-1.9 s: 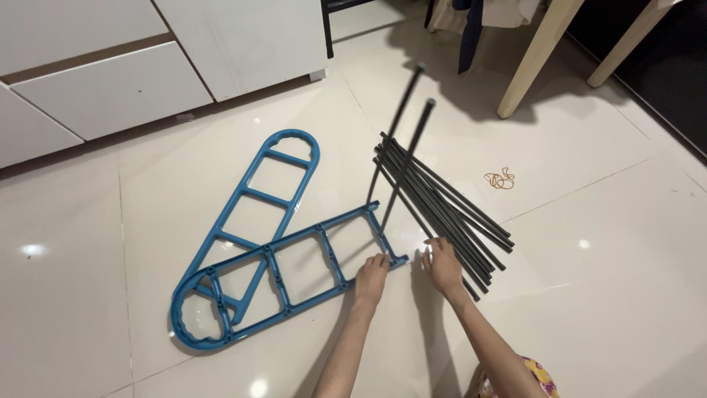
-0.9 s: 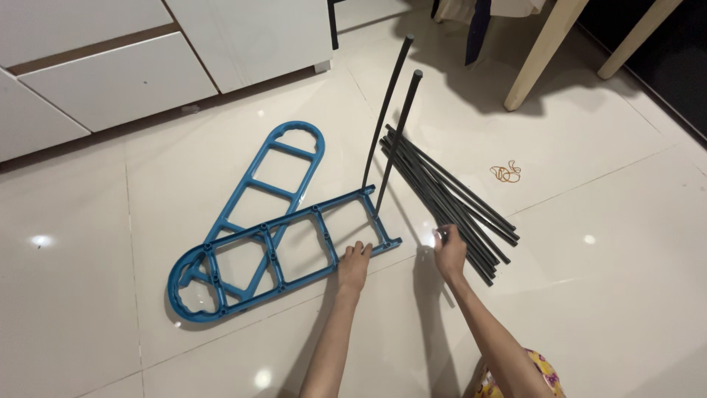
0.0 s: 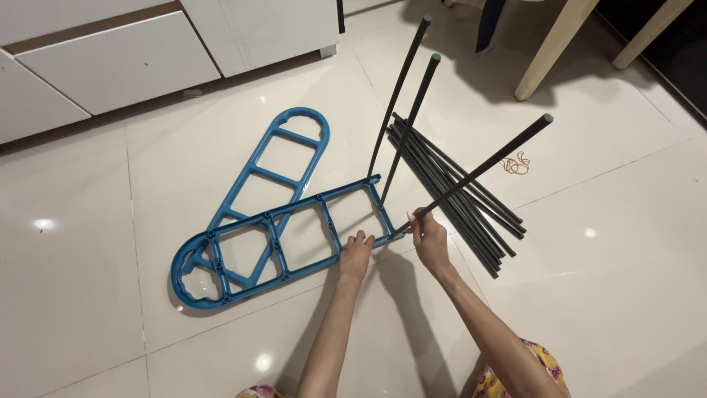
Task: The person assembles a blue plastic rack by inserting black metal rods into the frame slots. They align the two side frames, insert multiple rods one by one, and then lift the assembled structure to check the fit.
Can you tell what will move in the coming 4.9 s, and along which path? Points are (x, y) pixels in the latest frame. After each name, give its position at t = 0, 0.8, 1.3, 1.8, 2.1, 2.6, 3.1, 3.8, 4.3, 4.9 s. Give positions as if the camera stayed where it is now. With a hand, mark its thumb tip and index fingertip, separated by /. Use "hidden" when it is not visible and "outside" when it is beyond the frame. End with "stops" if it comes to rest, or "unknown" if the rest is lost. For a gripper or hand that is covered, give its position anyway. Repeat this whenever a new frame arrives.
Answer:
black metal rod: (409, 127) (409, 127) (409, 127) (409, 127) (409, 127) (409, 127) (409, 127) (409, 127) (409, 127) (413, 145)
black metal rod: (472, 176) (422, 170) (423, 174) (438, 178) (435, 177) (444, 171) (436, 177) (428, 178) (433, 173) (422, 178)
left hand: (361, 253)/(371, 239) (388, 252)/(390, 233) (393, 227)/(397, 244) (398, 232)/(397, 237) (399, 234)/(398, 237) (390, 249)/(397, 232) (399, 231)/(400, 229) (393, 225)/(402, 232) (392, 206)/(387, 198) (406, 166)/(407, 152)
right hand: (410, 215)/(413, 215) (396, 217)/(401, 217) (396, 220)/(397, 220) (399, 217)/(403, 218) (398, 217)/(401, 216) (402, 218)/(406, 216) (396, 218)/(401, 218) (396, 219)/(402, 220) (414, 194)/(406, 192) (410, 193)/(406, 194)

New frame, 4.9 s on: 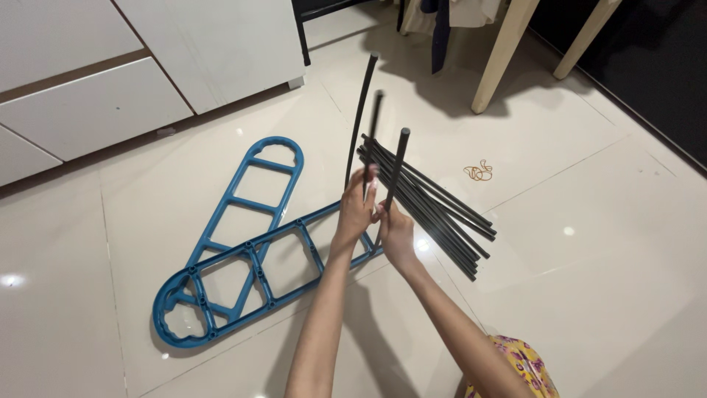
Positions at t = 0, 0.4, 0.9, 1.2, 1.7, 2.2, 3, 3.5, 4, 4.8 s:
blue plastic side frame: (263, 272) (264, 269) (263, 270) (266, 269) (261, 270) (256, 266) (263, 272) (262, 292) (265, 292) (272, 291)
black metal rod: (358, 122) (358, 122) (358, 122) (358, 122) (358, 122) (337, 114) (346, 121) (331, 91) stops
black metal rod: (369, 159) (366, 159) (377, 156) (360, 139) (360, 139) (360, 139) (360, 139) (357, 153) (357, 152) (363, 159)
black metal rod: (391, 190) (391, 188) (393, 186) (398, 185) (389, 169) (390, 168) (391, 168) (394, 178) (380, 175) (401, 175)
left hand: (374, 181)/(374, 167) (366, 178)/(373, 181) (373, 180)/(378, 179) (353, 183)/(363, 174) (353, 142)/(334, 113) (343, 102)/(340, 105) (341, 127)/(344, 123) (368, 160)/(358, 141) (362, 163)/(360, 159) (364, 179)/(362, 178)
right hand: (381, 205)/(378, 207) (379, 204)/(377, 206) (381, 202)/(379, 203) (378, 190)/(380, 188) (371, 152)/(375, 132) (390, 123)/(383, 155) (387, 130)/(378, 164) (366, 199)/(381, 196) (370, 184)/(374, 192) (383, 186)/(388, 203)

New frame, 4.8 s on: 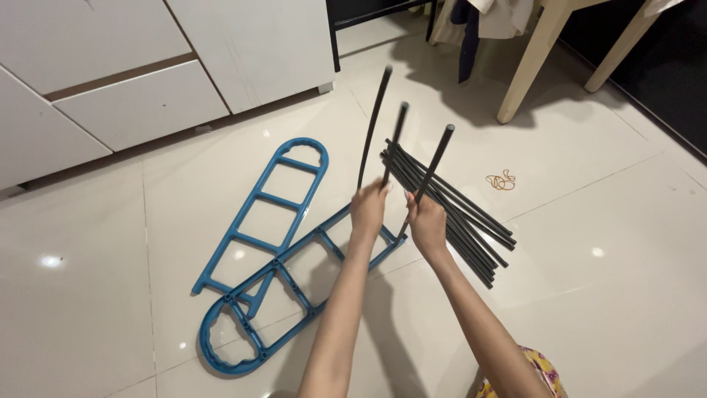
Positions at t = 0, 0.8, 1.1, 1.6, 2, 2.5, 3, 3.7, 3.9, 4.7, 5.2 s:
blue plastic side frame: (296, 285) (292, 243) (296, 233) (280, 244) (285, 251) (285, 251) (285, 251) (285, 251) (285, 251) (297, 251) (355, 259)
black metal rod: (389, 165) (386, 115) stops
black metal rod: (425, 182) (437, 166) (430, 164) (397, 151) (412, 140) stops
black metal rod: hidden hidden hidden hidden hidden hidden (446, 177) (469, 131) (460, 140) (420, 168) (462, 162)
left hand: (388, 185)/(386, 184) (365, 257)/(375, 247) (367, 257)/(375, 242) (358, 259)/(357, 236) (395, 258)/(400, 238) (443, 242)/(445, 218) (467, 217)/(452, 190) (443, 208)/(448, 198) (425, 214)/(429, 199) (332, 268)/(339, 254) (395, 258)/(396, 242)
right hand: (407, 192)/(411, 209) (420, 181)/(418, 199) (408, 192)/(412, 199) (386, 213)/(389, 190) (429, 221)/(434, 206) (468, 249)/(473, 237) (468, 235)/(472, 235) (434, 228)/(440, 223) (416, 227)/(419, 226) (386, 242)/(391, 242) (418, 234)/(422, 233)

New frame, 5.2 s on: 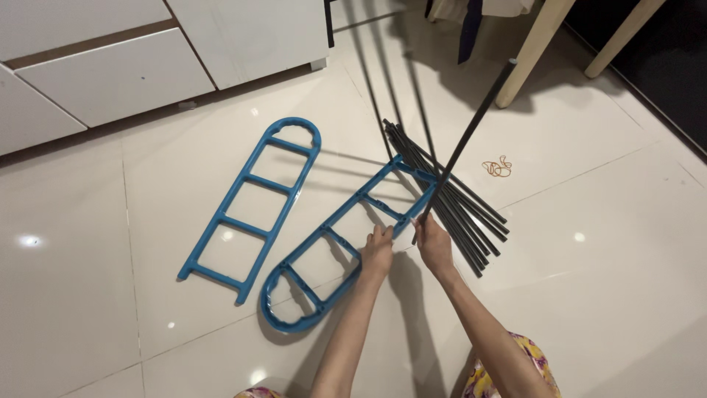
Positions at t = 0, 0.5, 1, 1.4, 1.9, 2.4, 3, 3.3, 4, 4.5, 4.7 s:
blue plastic side frame: (348, 245) (322, 227) (329, 242) (328, 241) (330, 245) (330, 247) (332, 250) (329, 248) stops
black metal rod: (463, 146) (433, 164) (400, 150) (410, 128) (422, 139) (414, 131) (410, 132) (399, 133) (398, 135) (398, 134) (393, 133)
left hand: (389, 244)/(390, 227) (352, 247)/(364, 235) (364, 260)/(371, 251) (362, 251)/(362, 254) (350, 216)/(346, 197) (350, 235)/(349, 205) (355, 225)/(350, 210) (358, 209)/(358, 201) (360, 201)/(360, 210) (359, 203)/(361, 203) (358, 205)/(361, 204)
right hand: (415, 221)/(418, 220) (405, 234)/(407, 228) (384, 224)/(391, 225) (372, 202)/(378, 205) (365, 185)/(368, 187) (358, 182)/(362, 185) (357, 186)/(365, 189) (356, 187)/(362, 191) stops

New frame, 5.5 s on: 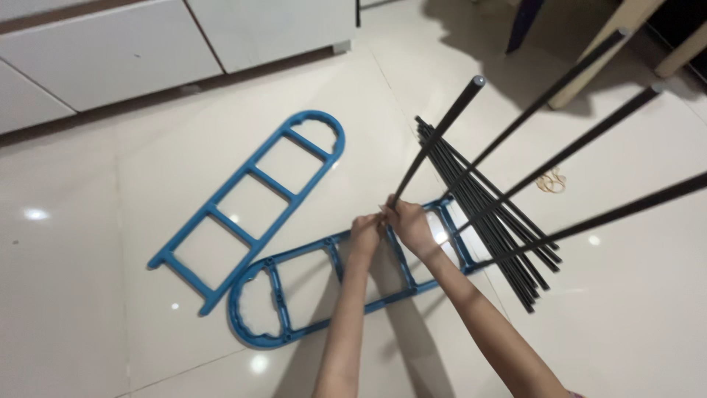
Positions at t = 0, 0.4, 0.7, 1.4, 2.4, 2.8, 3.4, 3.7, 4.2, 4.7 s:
blue plastic side frame: (348, 269) (341, 278) (344, 275) (344, 275) (344, 275) (344, 275) (329, 262) stops
black metal rod: (429, 146) (431, 151) (434, 152) (421, 155) (436, 159) (373, 121) stops
left hand: (382, 221)/(387, 217) (380, 217)/(382, 226) (384, 219)/(386, 211) (397, 204)/(399, 190) (406, 252)/(380, 217) (405, 303)/(390, 258) (392, 277)/(387, 247) (381, 266)/(374, 238) (408, 268)/(407, 238) (453, 257)/(460, 233)
right hand: (384, 205)/(387, 212) (380, 213)/(384, 218) (382, 216)/(390, 208) (398, 159)/(396, 192) (401, 157)/(397, 187) (417, 267)/(414, 243) (395, 258)/(393, 239) (386, 245)/(383, 227) (425, 257)/(425, 236) (485, 256)/(493, 237)

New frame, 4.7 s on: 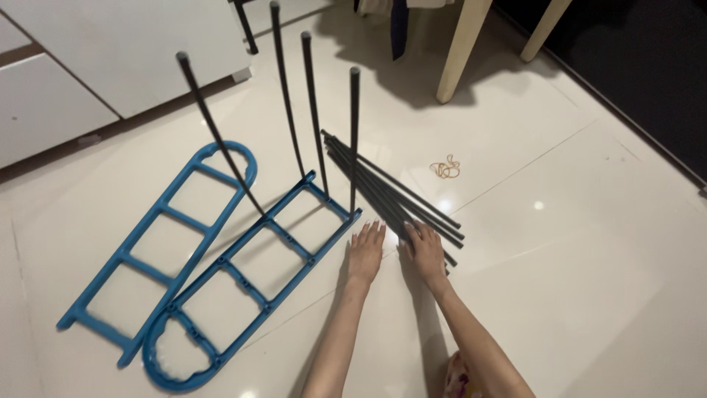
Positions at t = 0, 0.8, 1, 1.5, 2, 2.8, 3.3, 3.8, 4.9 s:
black metal rod: hidden (391, 203) (396, 175) (390, 134) (340, 165) (332, 157) (330, 176) (318, 181) (319, 182)
left hand: (379, 250)/(382, 226) (392, 245)/(387, 221) (394, 238)/(387, 214) (391, 219)/(381, 212) (326, 231)/(329, 221) (295, 278)/(310, 263) (305, 291)/(309, 277) (291, 269)/(289, 249) (292, 255)/(299, 252)
right hand: (405, 242)/(408, 223) (412, 235)/(414, 230) (415, 225)/(419, 218) (369, 230)/(385, 215) (326, 239)/(324, 228) (310, 226)/(312, 222) (294, 236)/(296, 231) (290, 237)/(292, 233) (291, 237)/(297, 236)

